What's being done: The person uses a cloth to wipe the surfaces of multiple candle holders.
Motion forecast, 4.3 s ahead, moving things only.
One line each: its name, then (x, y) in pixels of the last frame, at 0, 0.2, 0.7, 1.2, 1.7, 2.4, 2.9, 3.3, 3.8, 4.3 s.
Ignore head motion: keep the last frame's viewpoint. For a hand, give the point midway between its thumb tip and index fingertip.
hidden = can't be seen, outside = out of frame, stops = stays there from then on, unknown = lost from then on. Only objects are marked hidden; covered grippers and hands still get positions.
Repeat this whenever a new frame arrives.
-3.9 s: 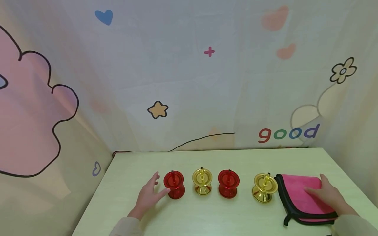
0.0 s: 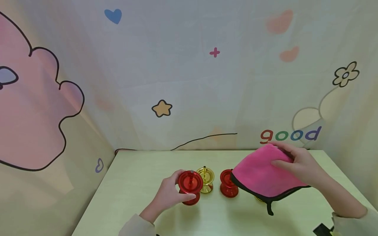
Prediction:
red candle holder: (191, 186) (193, 188) (198, 194) (202, 197) (205, 194) (203, 193) (206, 193) (209, 192) (210, 192) (213, 190)
pink cloth with black trim: (267, 172) (257, 173) (242, 171) (230, 175) (233, 195) (230, 195) (232, 203) (236, 209) (239, 211) (243, 211)
left hand: (194, 178) (197, 180) (204, 186) (208, 191) (211, 188) (212, 188) (213, 190) (214, 190) (216, 187) (220, 185)
right hand: (265, 150) (256, 150) (241, 152) (227, 158) (216, 175) (215, 185) (213, 187) (215, 184) (216, 181) (220, 183)

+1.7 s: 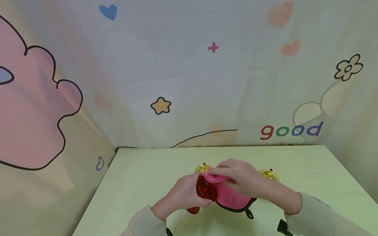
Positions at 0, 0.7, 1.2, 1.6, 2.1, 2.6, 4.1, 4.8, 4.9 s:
red candle holder: (204, 191) (203, 190) (205, 190) (208, 189) (210, 190) (212, 188) (211, 191) (211, 198) (211, 197)
pink cloth with black trim: (232, 193) (229, 192) (231, 200) (235, 206) (238, 208) (242, 209) (240, 208) (243, 212) (243, 212)
left hand: (210, 186) (211, 186) (212, 188) (213, 187) (215, 184) (219, 183) (223, 188) (223, 192) (222, 194)
right hand: (215, 173) (214, 182) (212, 185) (214, 182) (215, 179) (219, 180) (218, 181) (217, 188) (217, 189)

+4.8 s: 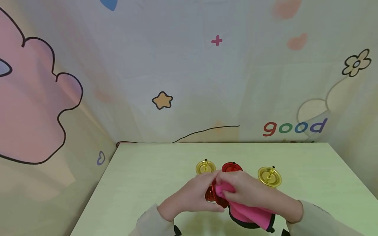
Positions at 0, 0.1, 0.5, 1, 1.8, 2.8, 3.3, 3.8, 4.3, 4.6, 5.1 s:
red candle holder: (213, 195) (213, 195) (215, 192) (214, 195) (214, 188) (210, 184) (213, 183) (218, 196) (213, 180) (216, 184) (217, 196)
pink cloth with black trim: (245, 210) (245, 210) (241, 205) (245, 211) (251, 193) (241, 199) (241, 201) (251, 205) (241, 199) (245, 200) (246, 206)
left hand: (225, 190) (224, 192) (224, 184) (225, 188) (220, 181) (217, 177) (216, 174) (222, 183) (220, 173) (220, 176) (222, 183)
right hand: (219, 185) (219, 186) (219, 178) (220, 185) (230, 161) (219, 174) (220, 169) (225, 176) (221, 169) (225, 169) (222, 175)

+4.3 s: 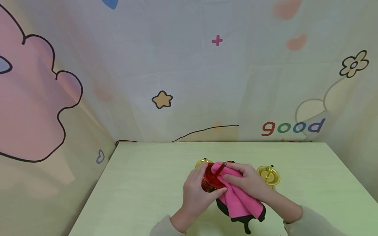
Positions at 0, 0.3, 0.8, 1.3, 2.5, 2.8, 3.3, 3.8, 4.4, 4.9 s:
red candle holder: (213, 179) (216, 182) (217, 194) (215, 186) (218, 194) (215, 184) (213, 180) (210, 176) (216, 188) (216, 190)
pink cloth with black trim: (240, 197) (244, 198) (245, 204) (241, 201) (247, 207) (242, 206) (250, 195) (233, 201) (239, 211) (239, 212)
left hand: (219, 172) (219, 174) (222, 181) (218, 179) (221, 188) (217, 178) (215, 173) (214, 170) (220, 178) (219, 180)
right hand: (221, 167) (224, 167) (221, 174) (222, 172) (223, 176) (222, 175) (235, 165) (224, 174) (225, 179) (224, 182)

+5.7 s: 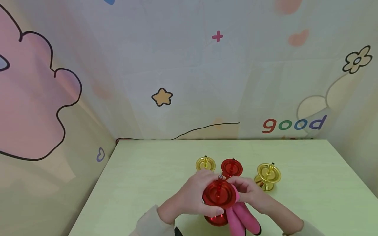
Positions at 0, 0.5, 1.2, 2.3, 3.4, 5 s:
red candle holder: (219, 199) (218, 191) (221, 200) (220, 197) (219, 199) (218, 206)
left hand: (223, 186) (218, 177) (222, 185) (223, 184) (226, 183) (224, 192)

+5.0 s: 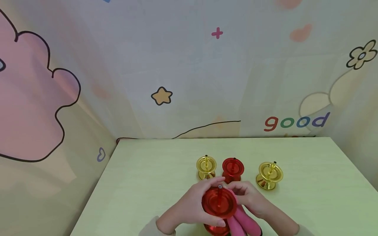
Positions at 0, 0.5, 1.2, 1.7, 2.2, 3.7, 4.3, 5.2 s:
red candle holder: (219, 207) (191, 186) (176, 167) stops
pink cloth with black trim: (243, 220) (237, 211) (239, 212) (239, 213) (241, 213) (239, 212) (240, 212) (253, 202)
gold candle holder: (206, 167) (206, 167) (206, 167) (206, 167) (206, 167) (206, 167) (206, 168) (210, 182)
left hand: (225, 192) (196, 174) (180, 158) (179, 158) (175, 160) (205, 162) (208, 162) (215, 179)
right hand: (225, 188) (228, 185) (232, 187) (230, 188) (232, 188) (232, 188) (232, 188) (248, 173)

